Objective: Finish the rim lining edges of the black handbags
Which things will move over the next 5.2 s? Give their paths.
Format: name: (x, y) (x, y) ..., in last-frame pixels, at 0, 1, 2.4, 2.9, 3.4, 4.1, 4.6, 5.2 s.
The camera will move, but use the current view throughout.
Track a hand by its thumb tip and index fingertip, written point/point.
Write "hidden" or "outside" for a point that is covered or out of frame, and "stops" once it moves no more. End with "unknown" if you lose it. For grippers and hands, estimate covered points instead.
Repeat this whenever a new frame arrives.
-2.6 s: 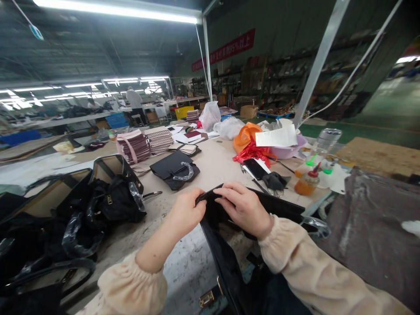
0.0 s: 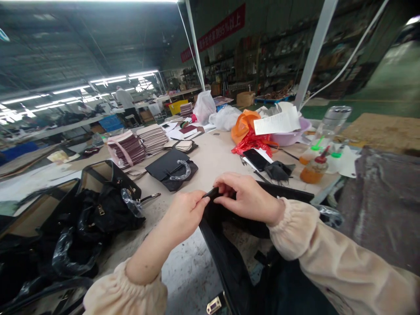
black handbag with plastic-wrapped handles: (247, 242) (247, 240) (244, 231) (245, 228) (246, 228) (246, 232) (246, 235) (249, 233)
left hand: (208, 198)/(203, 211) (212, 195)/(201, 208) (214, 189)/(208, 200) (216, 189)/(213, 197) (215, 190)/(204, 200) (209, 194)/(199, 204) (208, 194)/(201, 204) (213, 194)/(207, 201)
right hand: (219, 199)/(214, 189) (218, 195)/(210, 184) (228, 186)/(217, 174) (233, 193)/(226, 183) (229, 208)/(220, 196) (230, 211)/(220, 196) (223, 212)/(211, 192) (225, 211)/(216, 189)

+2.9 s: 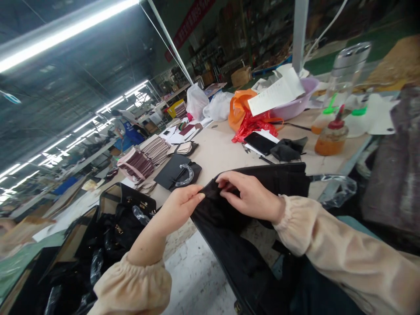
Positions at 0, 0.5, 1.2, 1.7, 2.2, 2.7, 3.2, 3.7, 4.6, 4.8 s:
black handbag with plastic-wrapped handles: (244, 231) (247, 229) (249, 234) (248, 237) (250, 236) (252, 238) (251, 240) (253, 240) (253, 243) (252, 245)
left hand: (205, 195)/(207, 203) (206, 195)/(197, 208) (201, 201)/(192, 214) (200, 201)/(195, 213) (204, 200)/(202, 208) (206, 195)/(203, 204) (203, 190)/(201, 202) (205, 190)/(201, 197) (203, 204)/(199, 210) (205, 205)/(203, 215)
right hand: (226, 194)/(215, 186) (229, 209)/(215, 199) (231, 212)/(215, 199) (223, 215)/(203, 198) (223, 215)/(205, 196) (227, 215)/(210, 196) (228, 218)/(210, 197) (229, 217)/(212, 196) (229, 218)/(217, 208) (226, 221)/(232, 219)

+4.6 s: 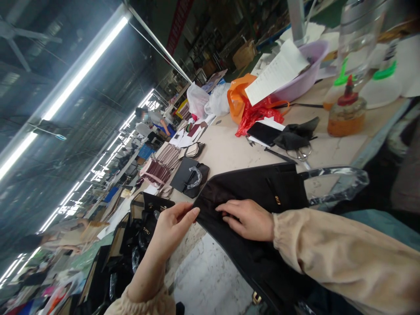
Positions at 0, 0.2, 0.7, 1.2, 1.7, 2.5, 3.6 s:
black handbag with plastic-wrapped handles: (249, 243) (251, 244) (249, 243) (249, 244) (251, 241) (248, 239) (249, 224)
left hand: (198, 211)/(198, 215) (199, 212)/(201, 220) (197, 210)/(196, 222) (196, 210)/(196, 221) (196, 211)/(194, 223) (198, 210)/(200, 220) (202, 204)/(206, 210)
right hand: (228, 219)/(216, 211) (228, 221)/(236, 218) (229, 219)/(233, 214) (223, 221)/(227, 221) (225, 219)/(230, 223) (233, 212)/(237, 223) (207, 195)/(200, 191)

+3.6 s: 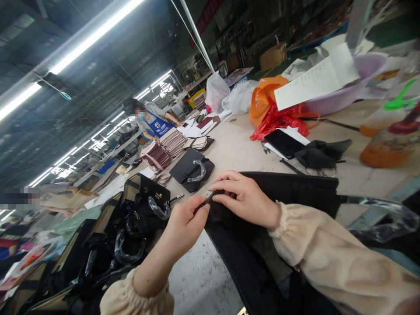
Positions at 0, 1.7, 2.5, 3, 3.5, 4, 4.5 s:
black handbag with plastic-wrapped handles: (262, 243) (259, 239) (258, 239) (258, 238) (256, 239) (257, 236) (259, 236)
right hand: (217, 197)/(210, 191) (214, 197)/(208, 188) (216, 197)/(208, 188) (217, 202)/(207, 187) (216, 196)/(206, 188) (226, 188)/(207, 181) (218, 193)/(207, 174)

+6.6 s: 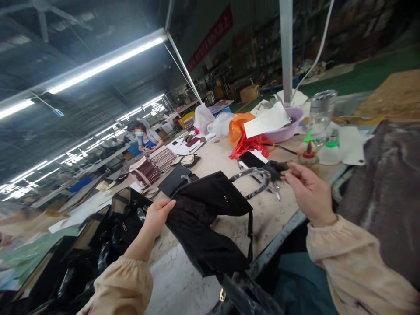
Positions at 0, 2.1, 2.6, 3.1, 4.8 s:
black handbag with plastic-wrapped handles: (211, 224) hidden (215, 238) (213, 247) (201, 236)

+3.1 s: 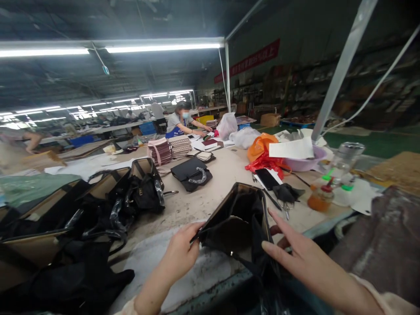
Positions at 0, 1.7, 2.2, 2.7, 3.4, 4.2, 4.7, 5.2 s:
black handbag with plastic-wrapped handles: (240, 229) (233, 217) (230, 226) (227, 236) stops
right hand: (266, 240)/(269, 209) (225, 227)/(220, 230) unknown

